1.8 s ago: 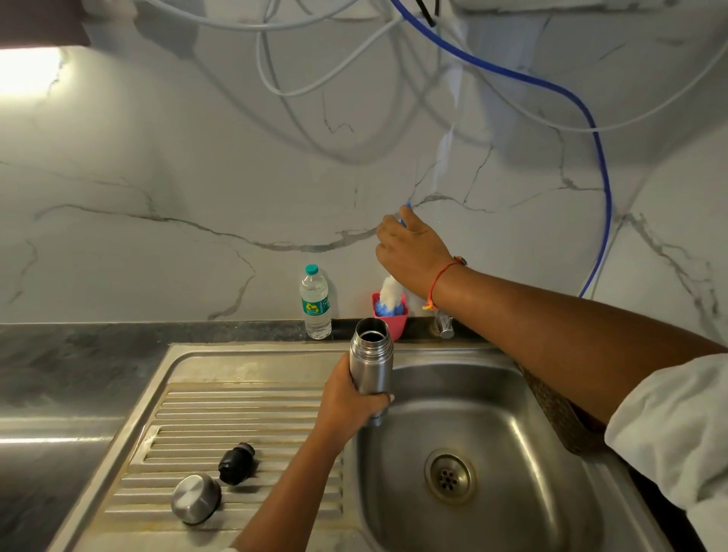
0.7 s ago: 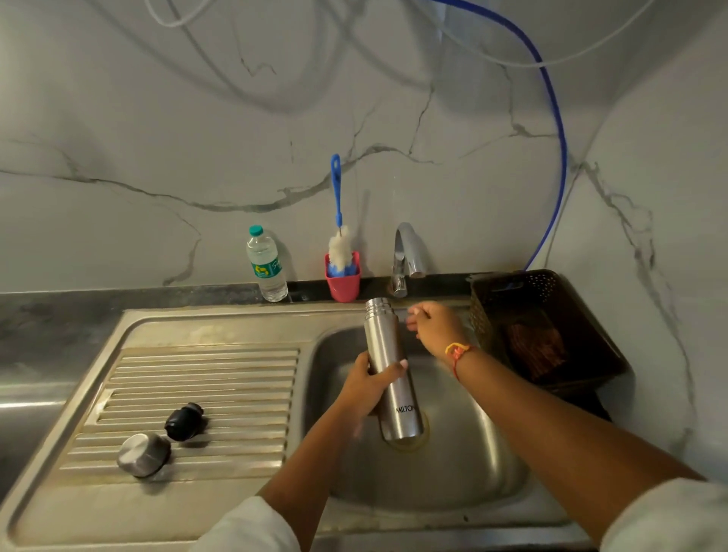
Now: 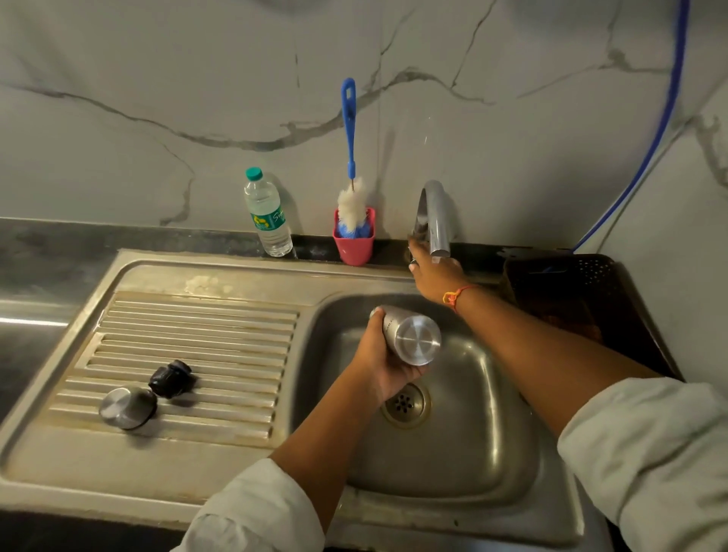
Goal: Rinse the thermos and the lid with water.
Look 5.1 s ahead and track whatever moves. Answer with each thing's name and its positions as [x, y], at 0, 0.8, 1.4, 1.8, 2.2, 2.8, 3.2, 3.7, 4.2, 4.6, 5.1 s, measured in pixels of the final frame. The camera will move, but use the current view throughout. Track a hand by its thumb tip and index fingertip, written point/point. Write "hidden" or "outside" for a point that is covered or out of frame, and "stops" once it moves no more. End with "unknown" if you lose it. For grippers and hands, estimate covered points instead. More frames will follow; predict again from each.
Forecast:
stainless steel thermos: [406, 332] [416, 320] [425, 337] [421, 347] [437, 364] [435, 331] [428, 328] [424, 322] [424, 326] [426, 327] [413, 380]
left hand: [388, 306]/[418, 328] [391, 307]/[423, 314] [422, 307]/[437, 325] [394, 290]/[390, 311] [434, 293]/[438, 299] [452, 311]/[450, 299] [428, 287]/[442, 289] [413, 274]/[432, 282] [407, 264]/[404, 262] [426, 262]/[429, 250] [399, 331]/[406, 340]
right hand: [415, 263]/[416, 244] [412, 292]/[411, 296] [415, 321]/[417, 326] [437, 383]/[435, 326] [427, 389]/[420, 350] [412, 359]/[434, 328] [407, 352]/[426, 312] [404, 345]/[427, 309] [403, 347]/[426, 315] [407, 345]/[430, 316] [397, 349]/[396, 364]

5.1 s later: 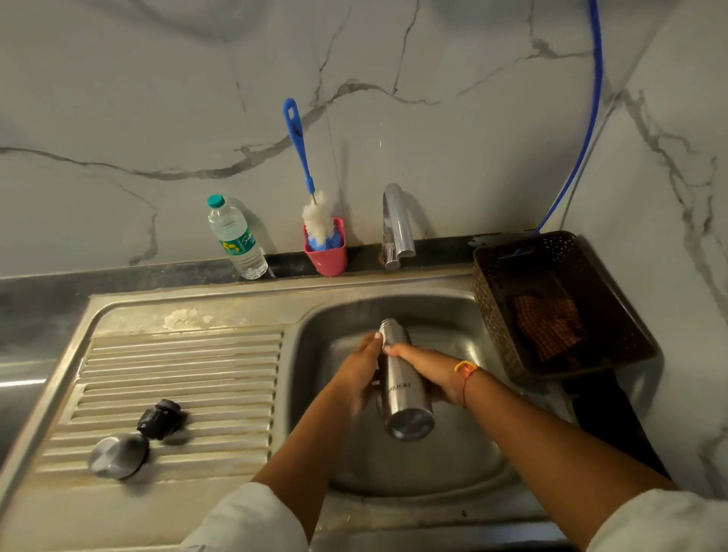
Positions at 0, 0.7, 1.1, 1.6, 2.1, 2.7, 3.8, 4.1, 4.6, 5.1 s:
stainless steel thermos: [403, 381] [392, 353] [379, 323] [393, 310] [405, 313] [402, 329] [401, 353] [401, 359] [383, 415] [362, 403]
left hand: [383, 335]/[391, 343] [393, 334]/[410, 342] [377, 306]/[395, 316] [393, 292]/[412, 311] [397, 306]/[418, 304] [414, 316]/[388, 314] [389, 264]/[394, 257] [390, 263]/[396, 257] [371, 368]/[374, 384] [373, 399]/[372, 408]
right hand: [382, 353]/[384, 368] [403, 325]/[401, 339] [392, 281]/[390, 254] [399, 279]/[388, 272] [390, 324]/[395, 290] [419, 316]/[411, 328] [372, 310]/[387, 294] [375, 310]/[386, 299] [366, 357]/[352, 383] [348, 395]/[348, 397]

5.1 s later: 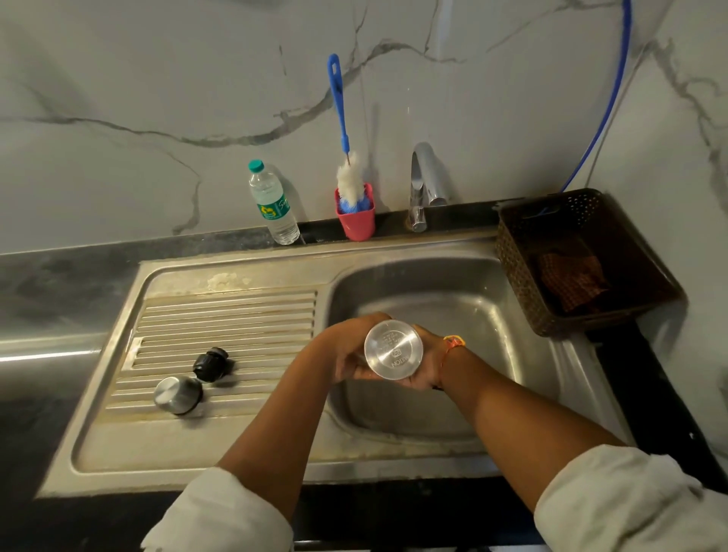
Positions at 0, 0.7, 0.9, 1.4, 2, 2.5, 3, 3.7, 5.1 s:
stainless steel thermos: [394, 349] [357, 356] [337, 354] [234, 304] [147, 299] stops
black thermos stopper: [212, 364] [212, 364] [212, 364] [212, 364] [212, 364] [212, 364] [212, 365] [233, 340] [409, 273]
left hand: [408, 335]/[406, 346] [351, 321]/[364, 343] [337, 327]/[353, 337] [232, 292]/[257, 292] [169, 361]/[160, 352] [180, 354]/[166, 344] [211, 363]/[187, 350] [241, 352]/[225, 329] [407, 268]/[404, 272]
right hand: [380, 344]/[379, 350] [362, 304]/[357, 322] [346, 317]/[337, 309] [214, 346]/[187, 277] [94, 297]/[113, 251] [96, 297]/[104, 255] [99, 315]/[115, 251] [232, 325]/[246, 329] [428, 238]/[425, 221]

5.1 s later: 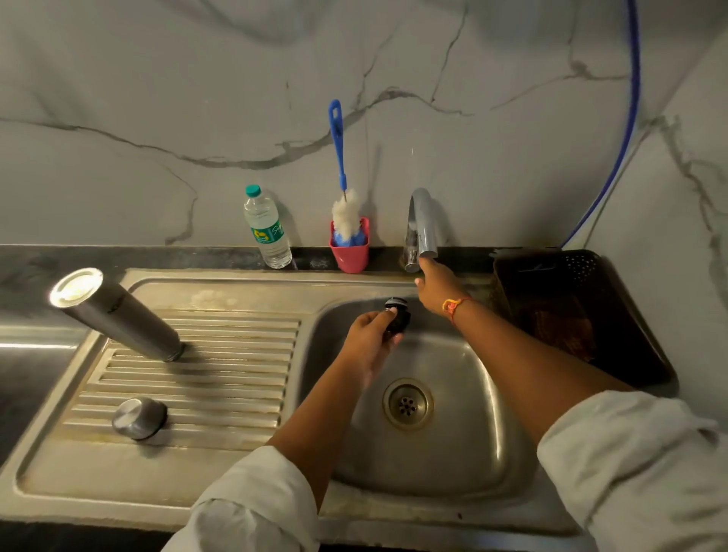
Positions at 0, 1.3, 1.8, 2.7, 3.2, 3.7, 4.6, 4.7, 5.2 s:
black thermos stopper: [396, 316] [411, 315] [419, 317] [426, 321] [412, 324] [414, 318] [418, 320] [417, 314] [424, 316]
chrome faucet lever: [414, 263] [398, 263] stops
left hand: [392, 313]/[390, 315] [427, 321]/[409, 308] [412, 316]/[412, 308] [390, 320]/[407, 328] [423, 329]/[414, 312] [400, 303]/[415, 308] [398, 318]/[407, 310] [392, 316]/[400, 309] [403, 313]/[410, 312]
right hand: [419, 282]/[418, 263] [425, 301]/[407, 313] [431, 299]/[403, 313] [406, 332]/[416, 311] [420, 308]/[409, 317] [413, 309]/[409, 313] [407, 316]/[410, 308] [403, 324]/[411, 302] [425, 308]/[415, 312]

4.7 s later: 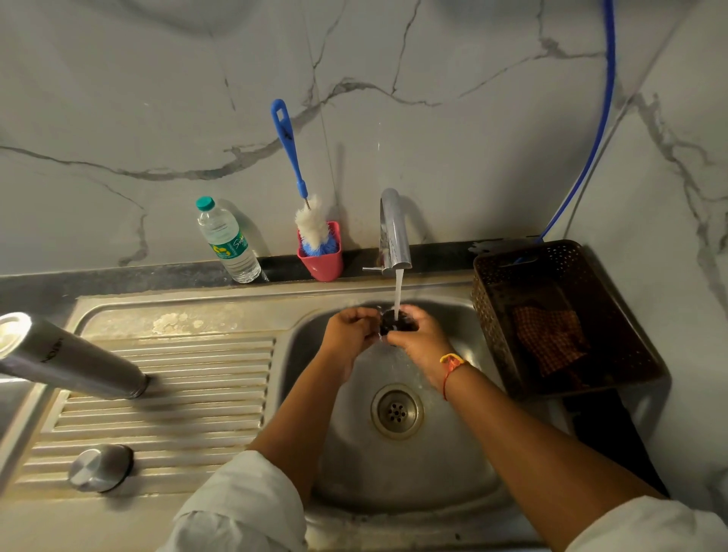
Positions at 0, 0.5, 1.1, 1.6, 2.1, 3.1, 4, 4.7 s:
black thermos stopper: [397, 324] [405, 324] [402, 327] [406, 333] [371, 365] [154, 403] [142, 403] [142, 403]
steel cup lid with black lining: [100, 468] [100, 468] [100, 468] [100, 468] [100, 468] [100, 468] [114, 459] [280, 384]
left hand: [371, 327]/[379, 317] [382, 322]/[390, 320] [373, 295]/[366, 268] [374, 294]/[382, 268] [362, 399]/[353, 359] [140, 412]/[134, 397] [123, 453]/[96, 449] [251, 383]/[288, 376]
right hand: [384, 336]/[390, 311] [406, 316]/[396, 319] [388, 341]/[403, 315] [394, 333]/[398, 326] [360, 389]/[362, 361] [159, 436]/[169, 408] [160, 442]/[167, 409] [275, 416]/[285, 371]

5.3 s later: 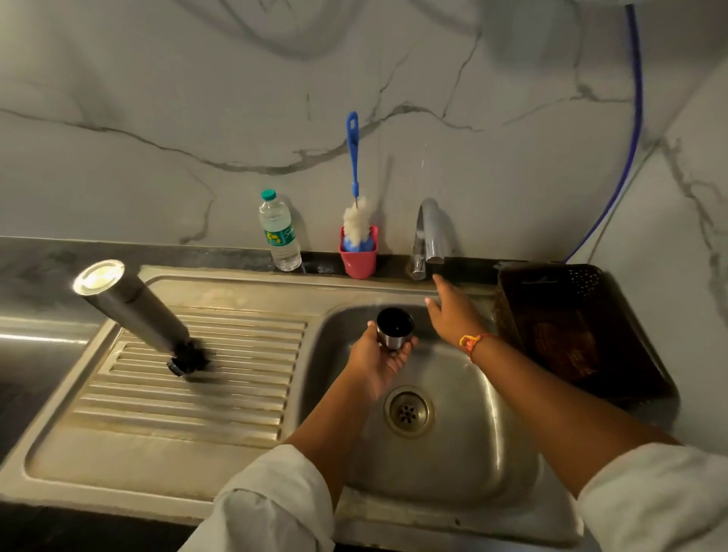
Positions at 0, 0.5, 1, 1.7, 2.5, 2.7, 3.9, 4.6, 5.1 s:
steel cup lid with black lining: [395, 327] [400, 319] [414, 320] [425, 311] [415, 315] [425, 312] [424, 314] [426, 322] [417, 318]
left hand: [376, 321]/[397, 328] [382, 313]/[405, 318] [405, 308]/[424, 315] [438, 315]/[425, 294] [401, 305]/[422, 312] [412, 304]/[432, 309] [437, 325]/[425, 297] [416, 303]/[427, 303] [396, 305]/[417, 312]
right hand: [428, 298]/[434, 274] [422, 290]/[406, 257] [421, 308]/[415, 302] [434, 305]/[418, 309] [412, 325]/[407, 323] [420, 316]/[419, 324] [434, 307]/[410, 308] [427, 304]/[413, 303] [406, 333]/[418, 300]

